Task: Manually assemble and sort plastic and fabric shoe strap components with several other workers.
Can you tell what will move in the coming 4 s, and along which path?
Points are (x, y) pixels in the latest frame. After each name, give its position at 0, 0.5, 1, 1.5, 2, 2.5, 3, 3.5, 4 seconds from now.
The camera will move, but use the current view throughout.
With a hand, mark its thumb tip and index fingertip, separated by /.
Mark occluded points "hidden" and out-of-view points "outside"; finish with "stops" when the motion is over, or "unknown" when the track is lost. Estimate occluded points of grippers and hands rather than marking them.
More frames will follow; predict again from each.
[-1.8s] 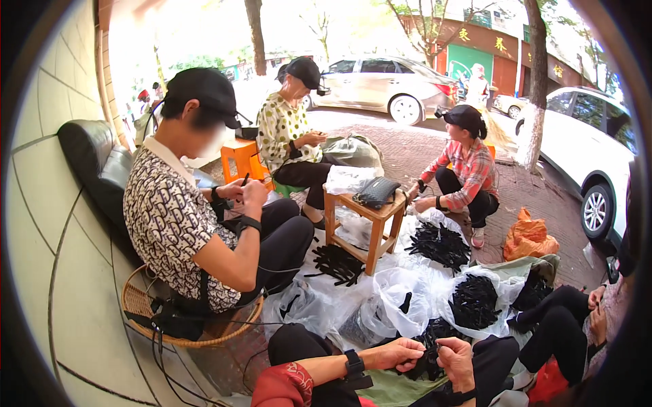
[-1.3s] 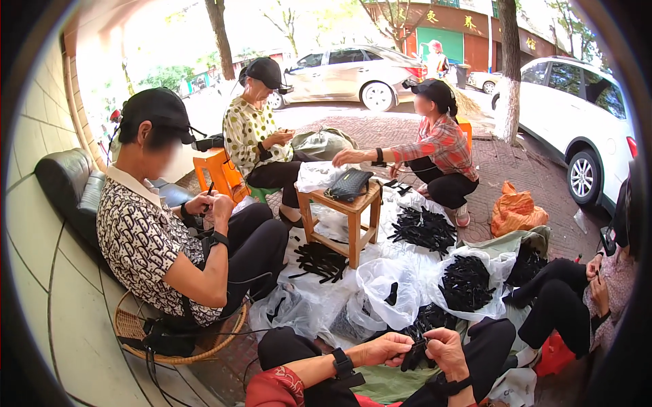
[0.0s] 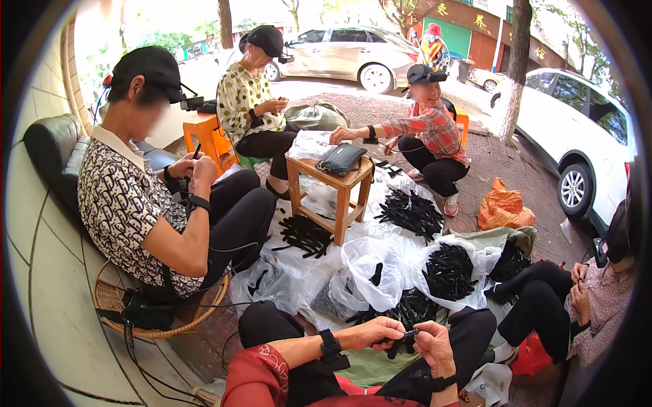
black shoe strap with metal buckle: (407, 336) (402, 328) (408, 330) (414, 331) (416, 336) (394, 328) (401, 333) (399, 329) (396, 327)
left hand: (402, 333)/(402, 338) (396, 329)/(399, 333) (405, 328)/(406, 334) (408, 333)/(408, 336) (409, 335)/(407, 340) (390, 330)/(387, 339) (393, 337)/(392, 344) (389, 333)/(388, 340) (389, 331)/(386, 340)
right hand: (420, 333)/(417, 329) (409, 326)/(405, 320) (414, 332)/(412, 327) (422, 329)/(420, 324) (414, 338)/(414, 332) (401, 331)/(396, 325) (401, 339)/(400, 336) (397, 337)/(395, 333) (395, 334)/(393, 329)

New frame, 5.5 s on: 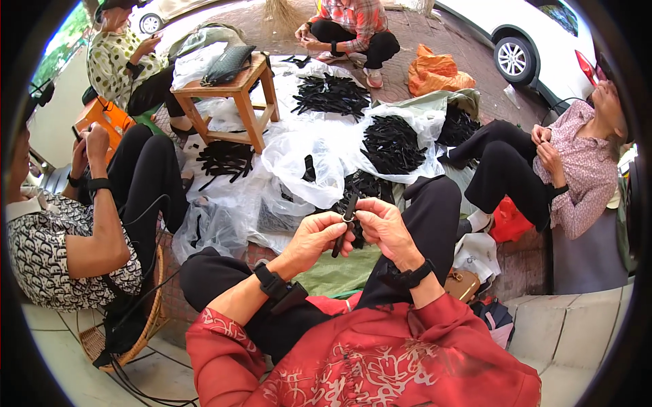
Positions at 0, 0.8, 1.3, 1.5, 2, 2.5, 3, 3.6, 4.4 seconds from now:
black shoe strap with metal buckle: (347, 221) (352, 217) (349, 224) (350, 232) (355, 240) (358, 239) (361, 240) (357, 242) (358, 257)
left hand: (343, 225)/(349, 227) (348, 224)/(352, 230) (337, 208)/(340, 213) (346, 224)/(340, 230) (350, 239)/(348, 244) (351, 237)/(354, 243) (352, 238)/(356, 242) (354, 242)/(354, 246) (355, 254)/(354, 261)
right hand: (362, 213)/(355, 207) (356, 222)/(351, 214) (353, 231)/(352, 219) (351, 239)/(349, 226) (352, 248)/(351, 234) (357, 247)/(356, 236) (361, 247)/(357, 232) (358, 250)/(355, 238) (360, 267)/(358, 256)

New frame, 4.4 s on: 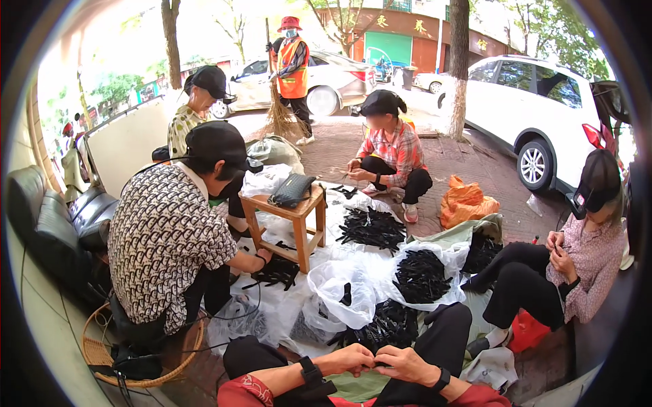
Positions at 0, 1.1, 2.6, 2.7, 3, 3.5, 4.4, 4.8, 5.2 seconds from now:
black shoe strap with metal buckle: (377, 363) (377, 353) (378, 361) (379, 361) (378, 362) (371, 365) (381, 353) stops
left hand: (374, 361)/(373, 367) (374, 353)/(375, 356) (374, 362)/(372, 368) (375, 362)/(371, 368) (373, 362)/(369, 367) (371, 362)/(369, 368) (374, 353)/(375, 359) (376, 354)/(374, 359) (375, 353)/(377, 354)
right hand: (377, 370)/(377, 362) (379, 359)/(378, 348) (380, 371)/(381, 362) (379, 371)/(380, 362) (375, 372)/(376, 363) (374, 372)/(375, 361) (385, 359)/(383, 347) stops

